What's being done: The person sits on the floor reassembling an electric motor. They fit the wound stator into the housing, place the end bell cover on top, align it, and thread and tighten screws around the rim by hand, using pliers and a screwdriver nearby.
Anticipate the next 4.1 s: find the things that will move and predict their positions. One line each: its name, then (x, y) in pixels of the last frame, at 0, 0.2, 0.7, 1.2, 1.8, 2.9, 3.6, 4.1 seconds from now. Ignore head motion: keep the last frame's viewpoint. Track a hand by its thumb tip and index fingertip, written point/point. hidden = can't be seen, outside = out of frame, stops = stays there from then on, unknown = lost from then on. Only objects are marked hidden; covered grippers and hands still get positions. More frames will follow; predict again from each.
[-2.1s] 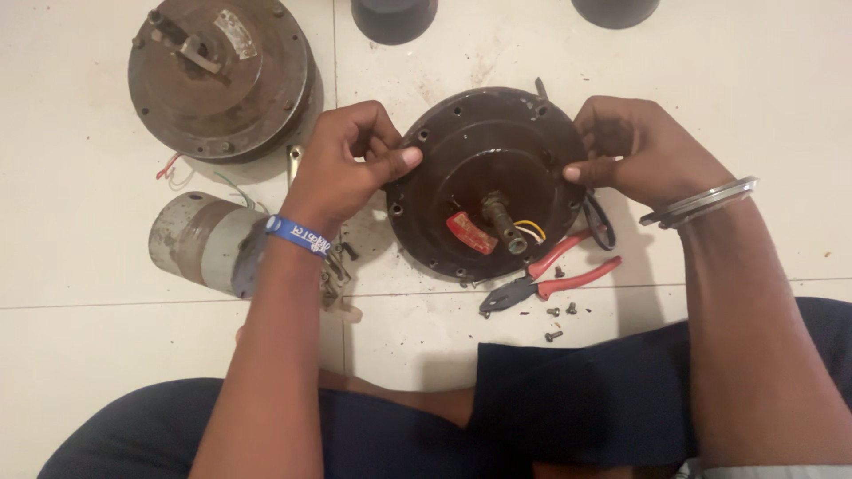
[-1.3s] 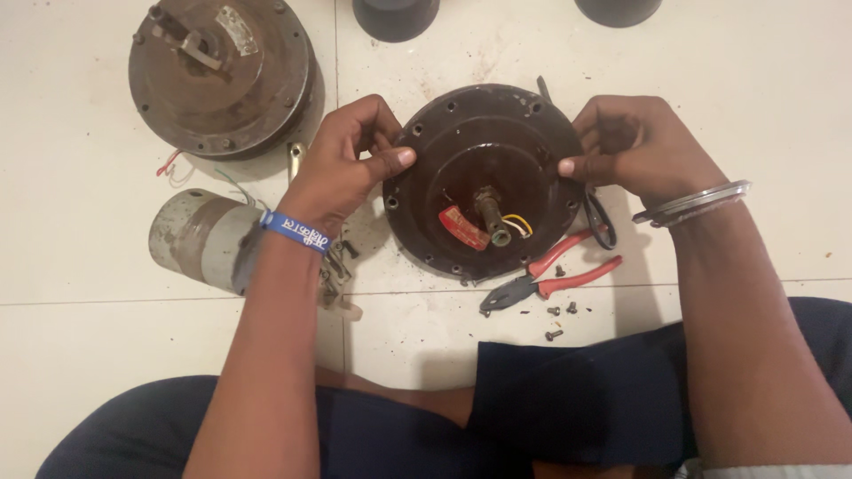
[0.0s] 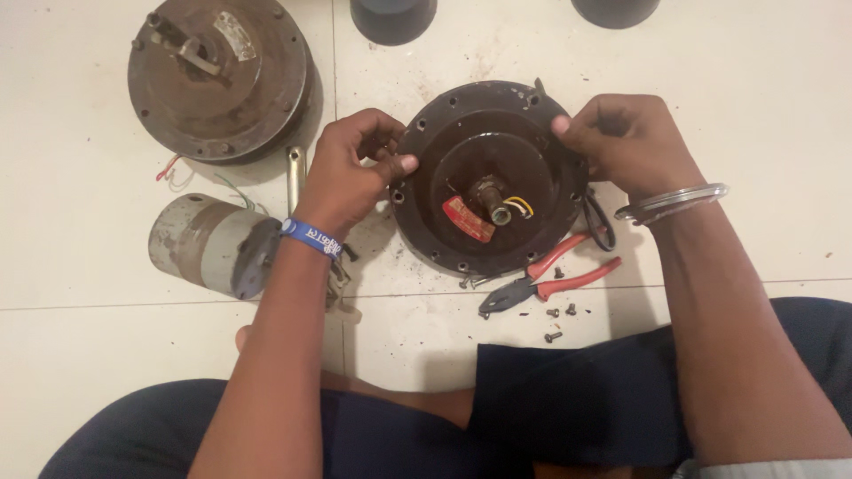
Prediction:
black motor housing with end cover and red label: (489, 180) (489, 180) (488, 186) (488, 186) (484, 186) (477, 186) (474, 186) (468, 192)
left hand: (417, 168)/(408, 143) (415, 159)/(403, 146) (428, 137)/(391, 170) (420, 164)/(406, 158) (422, 141)/(387, 169) (418, 133)/(379, 167) (418, 130)/(377, 167) (405, 141)/(381, 171)
right hand: (556, 125)/(567, 143) (559, 135)/(568, 140) (567, 161)/(565, 142) (557, 131)/(563, 142) (557, 158)/(557, 141) (551, 162)/(547, 140) (546, 158)/(546, 137) (543, 161)/(534, 140)

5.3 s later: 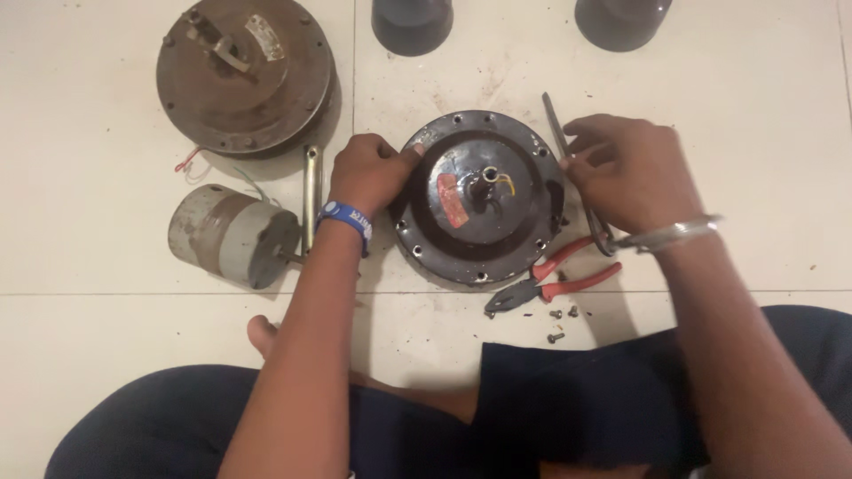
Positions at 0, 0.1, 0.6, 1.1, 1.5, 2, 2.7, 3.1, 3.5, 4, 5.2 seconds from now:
black motor housing with end cover and red label: (478, 197) (479, 196) (483, 191) (466, 184) (467, 185) (472, 186) (469, 189) (463, 193) (463, 194) (474, 188) (472, 188)
small metal screw: hidden hidden hidden hidden hidden (553, 217) (570, 205) (554, 215) (535, 233) stops
left hand: (419, 148)/(391, 168) (421, 148)/(397, 167) (420, 152)/(396, 167) (400, 147)/(377, 162) (399, 150)/(372, 160) (402, 163)/(377, 169) (400, 164)/(386, 144) (397, 158)/(389, 143) (396, 159)/(385, 145) (404, 156)/(396, 141) (399, 155)/(397, 139)
right hand: (569, 162)/(571, 135) (584, 172)/(585, 144) (591, 232)/(587, 213) (575, 228)/(572, 211) (575, 220)/(567, 212) (565, 225)/(551, 203) (583, 210)/(577, 195) (571, 218)/(562, 201) (551, 237)/(538, 221) (551, 233)/(542, 228) (541, 235)/(549, 226)

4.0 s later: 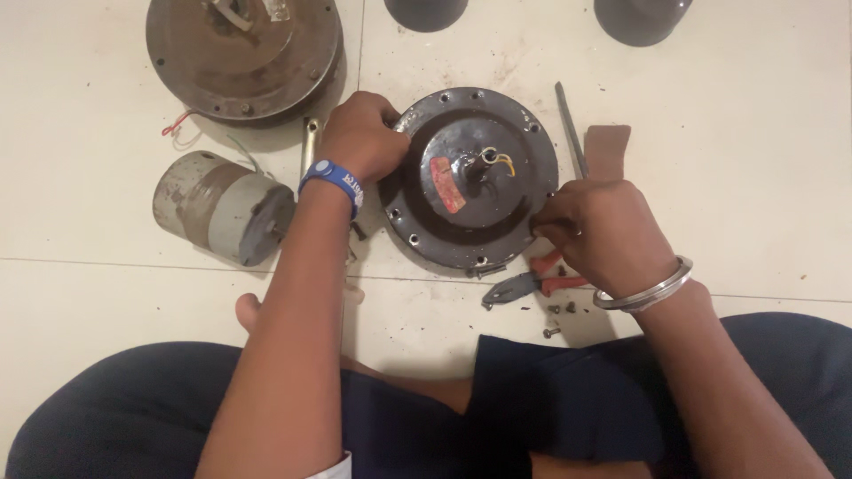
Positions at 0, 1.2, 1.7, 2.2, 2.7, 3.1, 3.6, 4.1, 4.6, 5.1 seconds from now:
small metal screw: (534, 232) (528, 230) (536, 223) (553, 211) hidden hidden hidden hidden hidden hidden
left hand: (400, 140)/(394, 123) (396, 137)/(395, 121) (402, 137)/(397, 119) (404, 135)/(406, 112) (411, 135)/(423, 109) (439, 125)/(425, 124) (440, 121)/(422, 124) (430, 120)/(422, 119) (428, 130)/(430, 117) (442, 117)/(421, 131)
right hand: (544, 227)/(536, 222) (535, 229)/(543, 220) (554, 224)/(537, 213) (567, 198)/(566, 183) (548, 198)/(544, 148) (551, 192)/(543, 147) (551, 187)/(547, 147) (552, 172)/(548, 150) (554, 162)/(550, 149) (553, 187)/(552, 151)

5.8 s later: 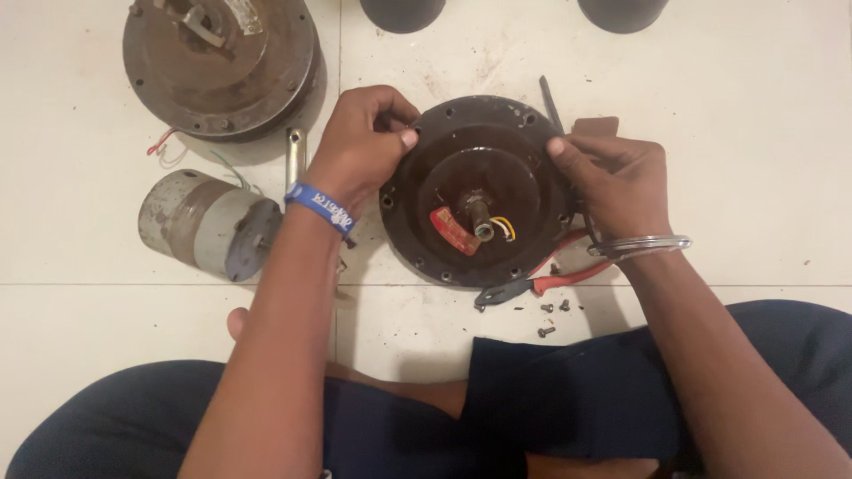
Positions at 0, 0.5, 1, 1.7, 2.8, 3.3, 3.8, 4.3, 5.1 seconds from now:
left hand: (417, 134)/(421, 125) (442, 115)/(414, 135) (433, 119)/(418, 130) (433, 127)/(431, 128) (437, 121)/(429, 126) (429, 125)/(428, 125) stops
right hand: (553, 147)/(553, 139) (554, 159)/(555, 139) (553, 152)/(556, 143) (559, 144)/(565, 148) (560, 143)/(564, 143) (556, 141)/(561, 150) (560, 138)/(558, 146) (566, 142)/(566, 144) (570, 138)/(567, 134)

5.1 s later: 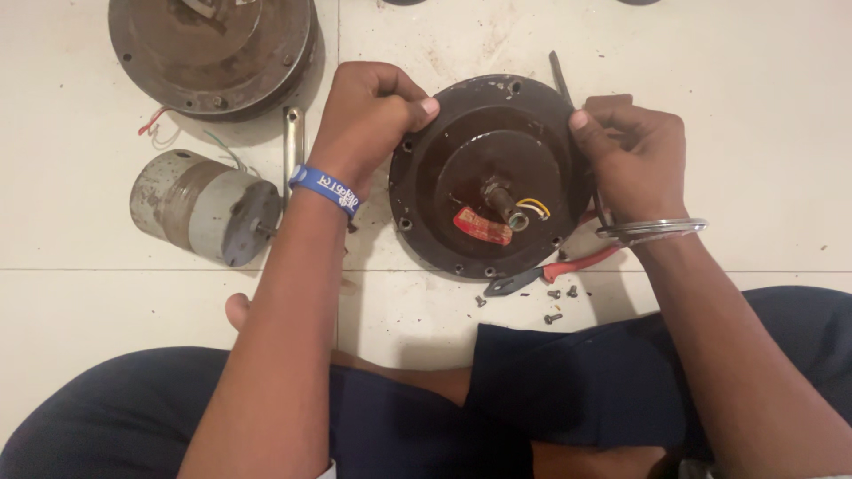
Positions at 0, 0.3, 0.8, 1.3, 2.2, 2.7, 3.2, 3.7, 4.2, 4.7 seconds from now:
black motor housing with end cover and red label: (489, 177) (489, 176) (490, 168) (480, 166) (471, 181) (472, 183) (467, 182) (465, 171) (476, 169) (479, 181)
small dark screw: (552, 318) (552, 318) (552, 318) (552, 318) (552, 318) (552, 318) (552, 318) (552, 318) (532, 207) (509, 82)
left hand: (429, 108)/(428, 112) (431, 107)/(427, 112) (438, 97)/(433, 98) (422, 97)/(417, 99) (419, 101)/(402, 118) (430, 109)/(409, 125) (417, 110)/(393, 127) (414, 100)/(390, 115) (430, 97)/(401, 118) (434, 103)/(410, 112)
right hand: (575, 119)/(572, 116) (576, 118)/(570, 119) (580, 117)/(575, 117) (569, 116)/(567, 117) (544, 141)/(553, 134) (548, 139)/(556, 134) (572, 145)/(578, 135) (565, 301)/(566, 285) (560, 304)/(557, 294) (521, 86)/(522, 71)

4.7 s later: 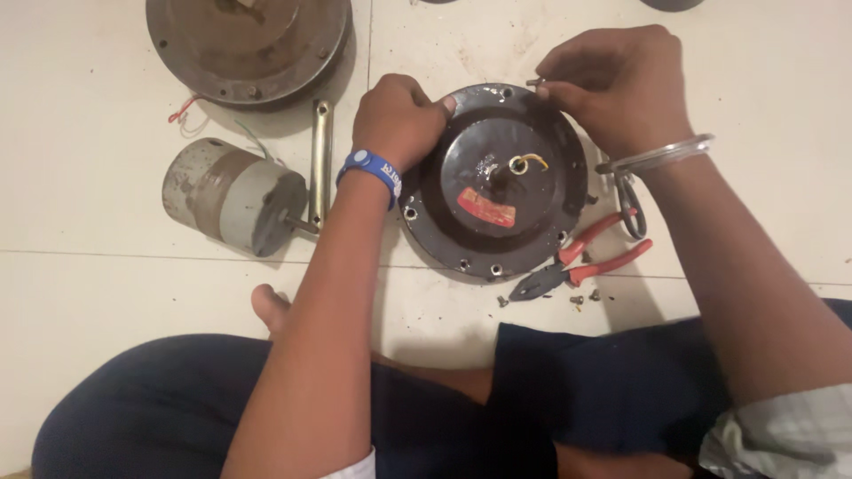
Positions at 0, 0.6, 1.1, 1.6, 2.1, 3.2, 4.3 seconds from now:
small dark screw: (535, 82) (508, 91) (508, 91) (506, 95) (509, 90) (518, 96) (517, 98)
left hand: (452, 100)/(427, 108) (458, 105)/(451, 95) (459, 103)/(450, 93) (456, 106)/(446, 98) (461, 102)/(454, 93) stops
right hand: (542, 87)/(544, 71) (524, 98)/(517, 82) (526, 100)/(520, 91) (507, 99)/(527, 91) (513, 98)/(524, 86) (541, 101)/(528, 88) (540, 105)/(520, 86)

